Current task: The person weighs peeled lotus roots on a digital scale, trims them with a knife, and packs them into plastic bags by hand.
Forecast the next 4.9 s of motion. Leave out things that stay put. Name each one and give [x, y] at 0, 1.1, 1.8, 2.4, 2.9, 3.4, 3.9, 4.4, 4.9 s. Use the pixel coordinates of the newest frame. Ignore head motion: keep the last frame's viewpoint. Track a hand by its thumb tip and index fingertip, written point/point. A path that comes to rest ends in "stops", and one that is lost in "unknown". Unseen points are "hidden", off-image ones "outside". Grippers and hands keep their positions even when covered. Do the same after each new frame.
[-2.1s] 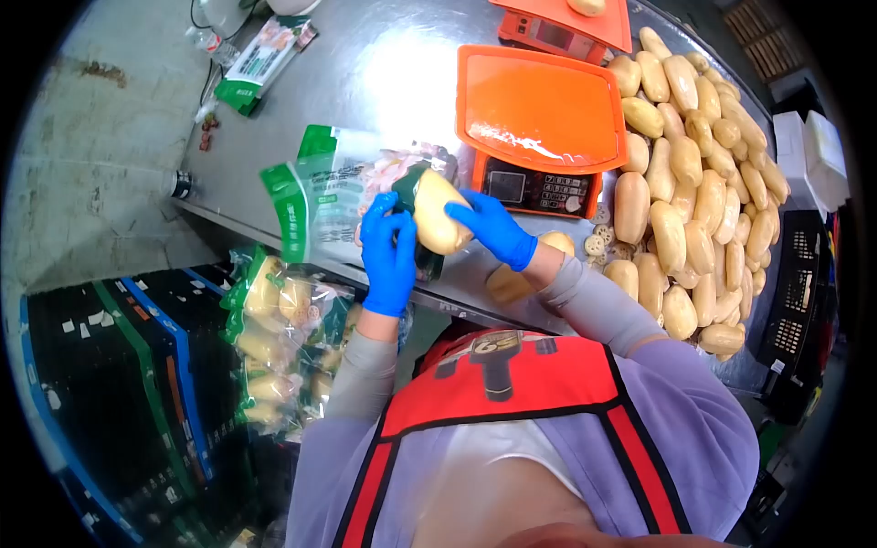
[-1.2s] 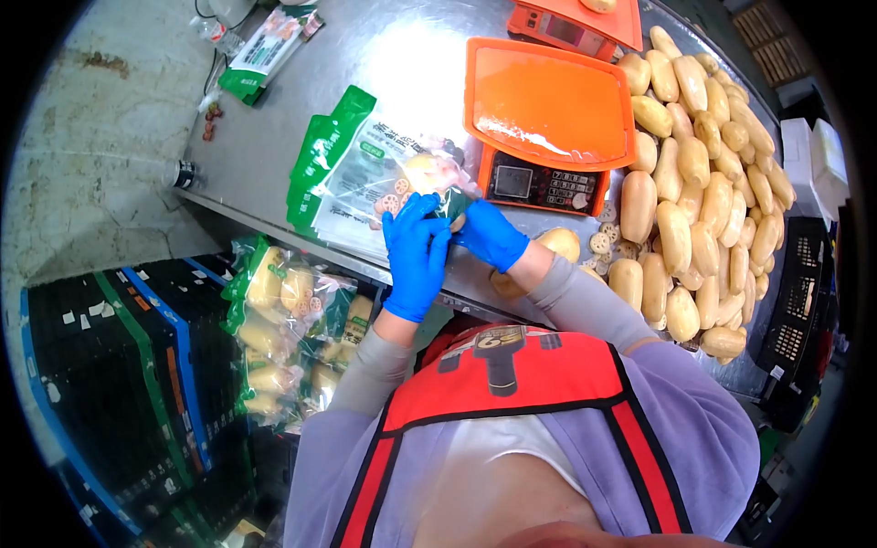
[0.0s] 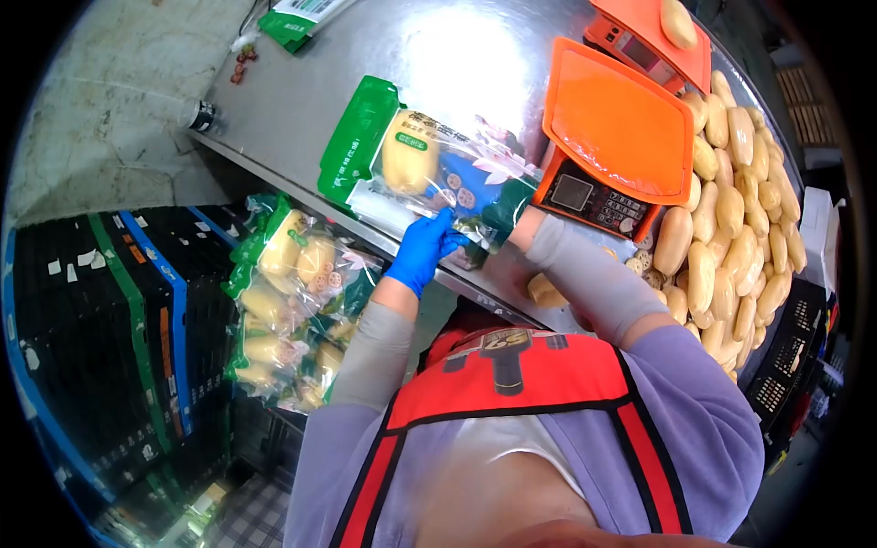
green and clear printed plastic bag: [432, 162] [437, 166] [424, 166] [433, 171] [429, 172] [432, 172] [430, 175] [407, 172] [406, 172]
small peeled lotus root: hidden hidden hidden hidden hidden [773, 245] [773, 245] [760, 193] [770, 208]
left hand: [448, 210]/[458, 219] [434, 219]/[439, 225] [419, 223]/[420, 227] [422, 225]/[425, 234] [419, 224]/[420, 235] [422, 224]/[424, 234] [422, 221]/[419, 235] [401, 226]/[399, 230] [404, 229]/[399, 224]
right hand: [441, 191]/[434, 168] [584, 279]/[581, 264] [755, 192]/[761, 192] [766, 290]/[761, 290] [752, 217]/[767, 210] [780, 303]/[788, 310] [753, 317]/[766, 320] [759, 193]/[770, 193] [772, 212]/[780, 209]

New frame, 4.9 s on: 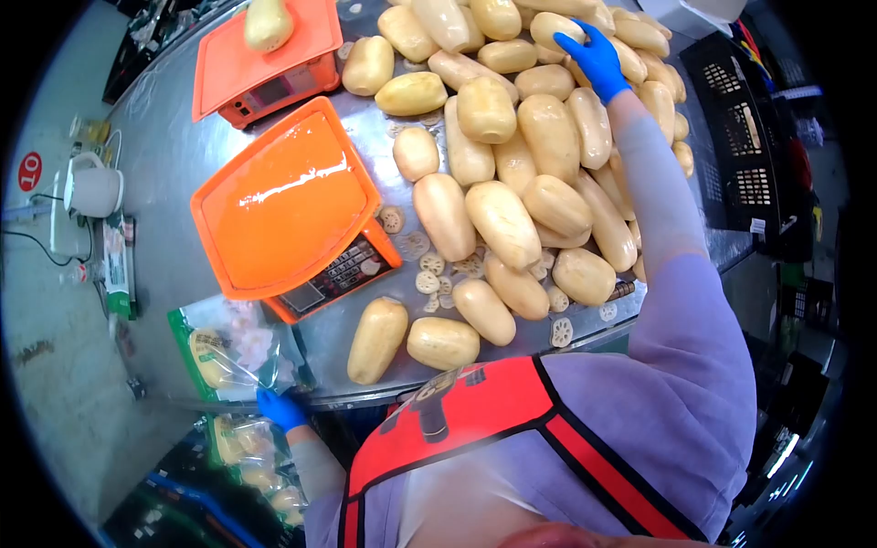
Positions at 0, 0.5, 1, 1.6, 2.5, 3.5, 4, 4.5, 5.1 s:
peeled oval lotus root: [210, 358] [210, 358] [209, 366] [200, 369] [200, 226] [242, 222] [248, 405] [270, 490] hidden
green and clear printed plastic bag: [238, 349] [235, 356] [226, 370] [212, 376] [165, 366] [280, 254] [203, 498] [275, 492] [279, 489]
small peeled lotus root: [558, 32] [448, 228] [268, 346] [218, 354] [206, 194] [299, 222] [259, 428] [288, 472] hidden
left hand: [267, 386]/[266, 382] [264, 379]/[270, 374] [277, 377]/[287, 377] [246, 391]/[257, 388] [207, 254]/[212, 213] [379, 402]/[381, 392] [282, 445]/[200, 442] [267, 501]/[262, 495] [273, 469]/[251, 480]
right hand: [557, 36]/[570, 19] [462, 271]/[454, 209] [273, 355]/[273, 346] [259, 363]/[255, 355] [437, 338]/[429, 316] [376, 308]/[368, 287] [219, 432]/[198, 434] [280, 506]/[265, 500] [327, 448]/[323, 433]

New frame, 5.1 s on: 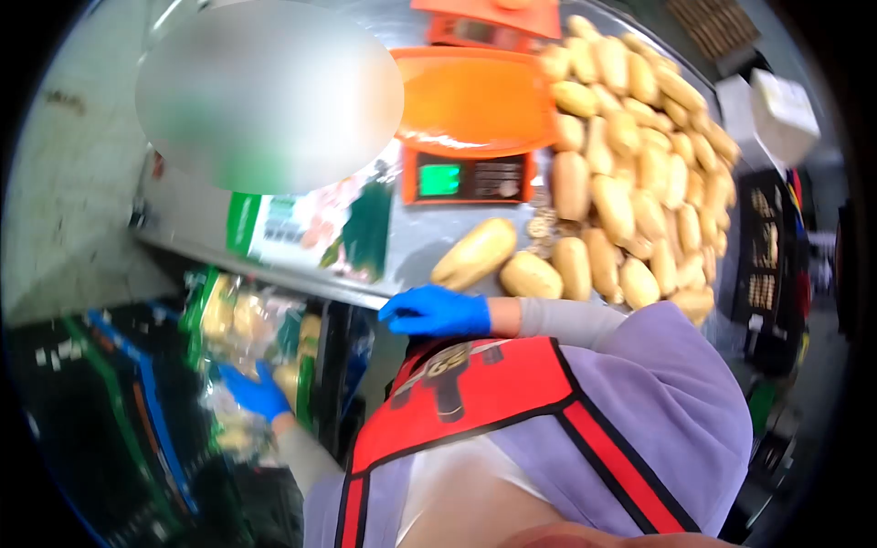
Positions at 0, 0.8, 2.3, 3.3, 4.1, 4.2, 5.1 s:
thick peeled lotus root: [554, 63] [554, 63] [608, 107] [472, 100] stops
short round peeled lotus root: [567, 133] [567, 133] [567, 133] [567, 133] [577, 111] [581, 95] [520, 97]
left hand: [257, 362]/[223, 364] [320, 256]/[295, 231] [367, 254]/[350, 229] stops
right hand: [395, 332]/[387, 319] [617, 139]/[611, 128] [610, 144]/[621, 90] [611, 131]/[641, 115] [560, 118]/[585, 96] [564, 104]/[594, 82] [594, 164]/[589, 155]

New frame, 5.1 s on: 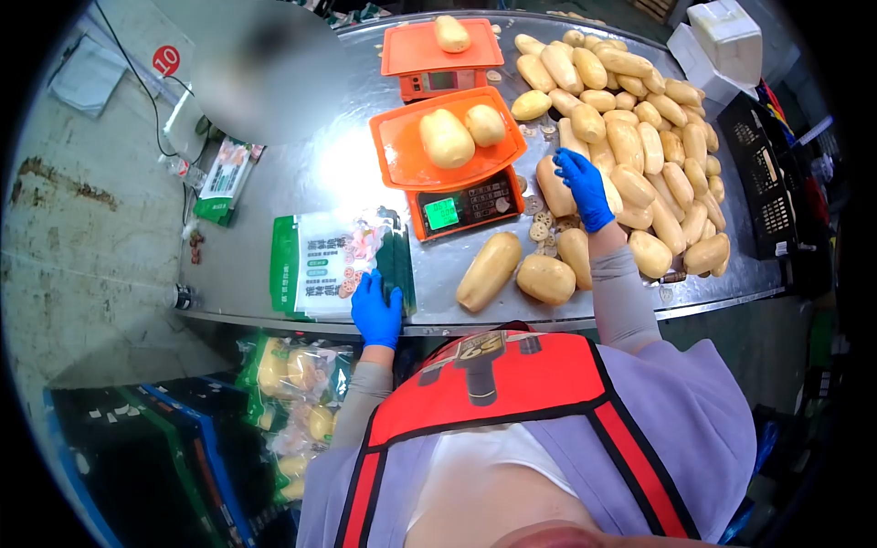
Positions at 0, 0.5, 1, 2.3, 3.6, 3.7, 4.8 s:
thick peeled lotus root: [447, 138] [447, 138] [435, 136] [383, 254] [369, 266] [370, 268] [326, 245]
green and clear printed plastic bag: [343, 263] [341, 265] [338, 264] [335, 265] [339, 259] [341, 256] [328, 242]
left hand: [396, 291]/[376, 273] [380, 287]/[373, 284] [384, 288]/[377, 284] [365, 276]/[366, 278] [345, 264]/[347, 270] [352, 262]/[352, 270] [385, 273]/[384, 265]
right hand: [561, 157]/[558, 152] [475, 174]/[485, 137] [432, 154]/[439, 114] [396, 291]/[394, 237] [382, 253]/[384, 257] [382, 261]/[388, 266] [359, 255]/[352, 256]

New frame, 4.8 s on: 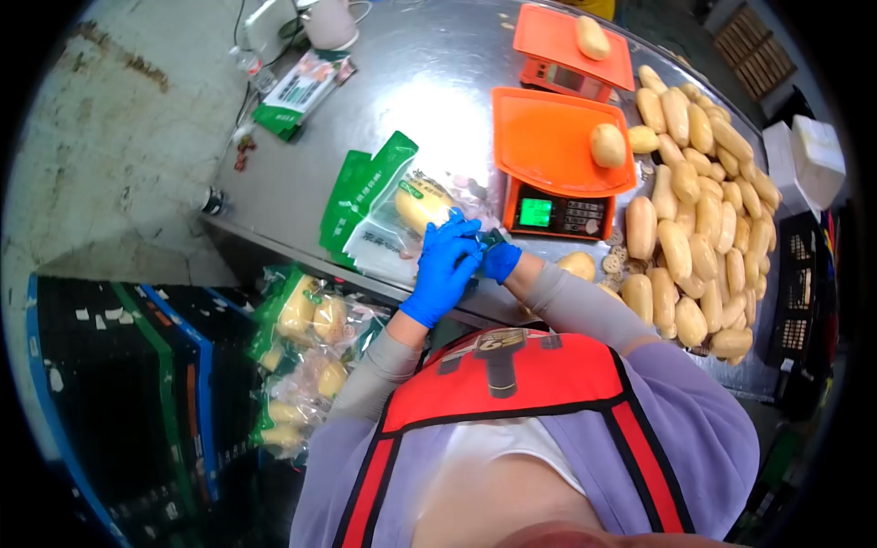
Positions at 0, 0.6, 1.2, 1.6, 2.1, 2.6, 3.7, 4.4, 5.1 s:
thick peeled lotus root: [425, 207] [401, 210] [374, 206] stops
short round peeled lotus root: [607, 145] [607, 145] [607, 145] [607, 145] [597, 136] [505, 217] [518, 223] [567, 230] [556, 218]
green and clear printed plastic bag: [425, 203] [416, 212] [412, 212] [403, 221] [403, 220] [391, 221] stops
left hand: [476, 258]/[477, 249] [416, 250]/[422, 254] [428, 262]/[432, 268] [422, 259]/[428, 265] [441, 255]/[447, 264] [524, 254]/[466, 169] [491, 237]/[477, 177] [561, 231]/[553, 197] [522, 186]/[532, 184]
right hand: [445, 225]/[434, 223] [427, 223]/[419, 235] [420, 254]/[426, 248] [491, 275]/[487, 274] [584, 149]/[613, 126] [509, 273]/[520, 173] [520, 276]/[538, 181] [565, 260]/[586, 199] [571, 246]/[584, 185]

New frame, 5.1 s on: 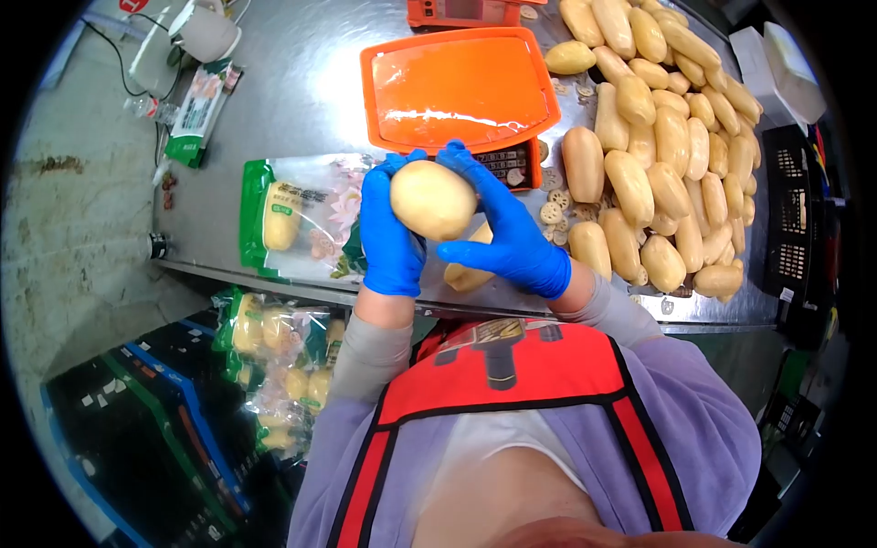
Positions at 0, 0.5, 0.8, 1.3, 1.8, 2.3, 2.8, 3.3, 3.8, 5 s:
short round peeled lotus root: [433, 200] [422, 210] [437, 199] [535, 196] [546, 208] [592, 236] [586, 237] [602, 228] [552, 209] [478, 207]
stubby brownish lotus root: [703, 111] [703, 111] [703, 111] [703, 111] [703, 111] [703, 111] [703, 111] [703, 111] [720, 149] [644, 173]
left hand: [384, 173]/[402, 162] [361, 172]/[385, 167] [383, 180]/[419, 165] [478, 190]/[493, 177] [536, 214]/[526, 178] [581, 245]/[575, 212] [587, 251]/[577, 213] [593, 242]/[584, 216] [554, 218]/[545, 191] [489, 219]/[463, 180]
right hand: [443, 242]/[453, 155] [438, 233]/[437, 175] [443, 240]/[465, 165] [578, 203]/[518, 186] [545, 249]/[572, 191] [587, 267]/[625, 229] [578, 274]/[616, 225] [603, 263]/[638, 214] [706, 120]/[719, 115] [630, 183]/[608, 149]

